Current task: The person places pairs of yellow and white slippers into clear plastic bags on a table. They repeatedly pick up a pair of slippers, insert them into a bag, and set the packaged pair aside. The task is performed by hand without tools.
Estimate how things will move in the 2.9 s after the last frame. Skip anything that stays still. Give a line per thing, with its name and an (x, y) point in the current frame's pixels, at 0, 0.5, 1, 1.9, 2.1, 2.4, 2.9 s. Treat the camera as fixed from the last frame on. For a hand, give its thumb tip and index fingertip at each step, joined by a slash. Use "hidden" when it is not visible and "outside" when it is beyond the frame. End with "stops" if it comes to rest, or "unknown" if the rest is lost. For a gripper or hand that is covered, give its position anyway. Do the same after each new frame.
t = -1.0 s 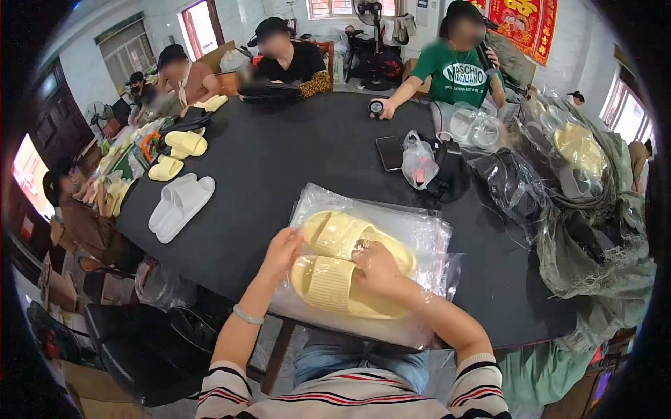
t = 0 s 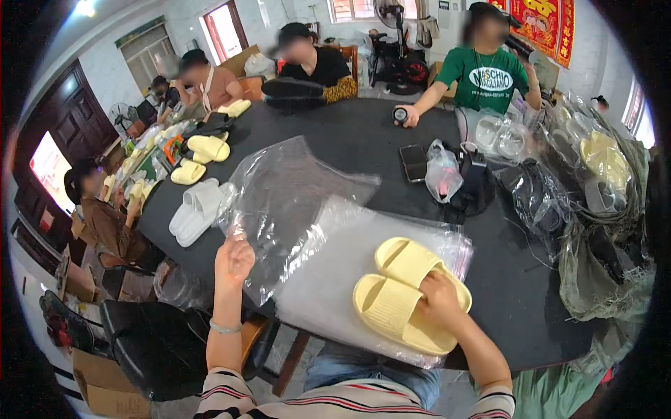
pair of yellow slippers: (409, 294) (528, 261) (551, 245) (387, 276) (382, 282) (301, 149) (298, 137)
clear plastic bag: (285, 207) (293, 209) (373, 284) stops
left hand: (232, 236)/(236, 225) (235, 267)/(251, 273) (305, 253)/(304, 240) (371, 277)/(377, 270) (361, 264)/(358, 264) (282, 141)/(290, 136) (341, 265)/(343, 240)
right hand: (421, 298)/(417, 284) (537, 263)/(543, 241) (559, 241)/(555, 217) (453, 259)/(439, 250) (444, 264)/(435, 255) (434, 272)/(431, 258) (413, 304)/(417, 273)

